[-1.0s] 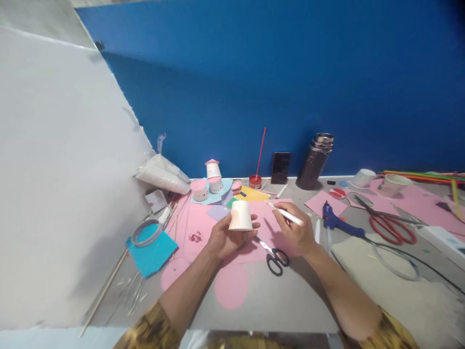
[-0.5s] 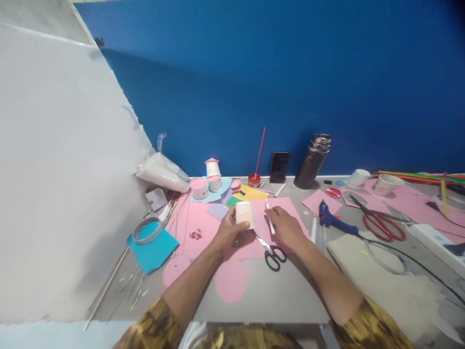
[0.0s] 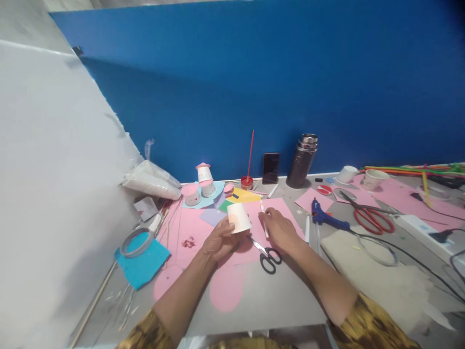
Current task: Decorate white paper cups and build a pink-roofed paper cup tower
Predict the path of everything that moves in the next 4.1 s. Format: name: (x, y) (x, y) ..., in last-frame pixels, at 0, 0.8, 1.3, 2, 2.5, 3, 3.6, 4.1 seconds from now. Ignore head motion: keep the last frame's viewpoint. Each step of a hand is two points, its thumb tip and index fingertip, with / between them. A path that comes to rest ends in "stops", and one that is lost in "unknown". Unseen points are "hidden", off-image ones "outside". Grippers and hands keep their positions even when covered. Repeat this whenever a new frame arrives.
white marker with pink tip: (264, 218) (283, 213) stops
white marker with teal cap: (307, 231) (307, 231) (308, 234) (275, 210) (269, 223) stops
left hand: (236, 224)/(241, 213) (232, 216)/(231, 206) (234, 217)/(233, 208) (233, 218)/(243, 215) (233, 217)/(240, 216) (235, 219)/(241, 216) (236, 219)/(242, 216) (238, 220)/(244, 216)
right hand: (270, 229)/(260, 218) (337, 190)/(329, 204) (310, 238)/(304, 239) (275, 207)/(272, 210) (266, 223)/(265, 222) (262, 225)/(262, 226) (263, 224)/(263, 226) (261, 224)/(266, 228)

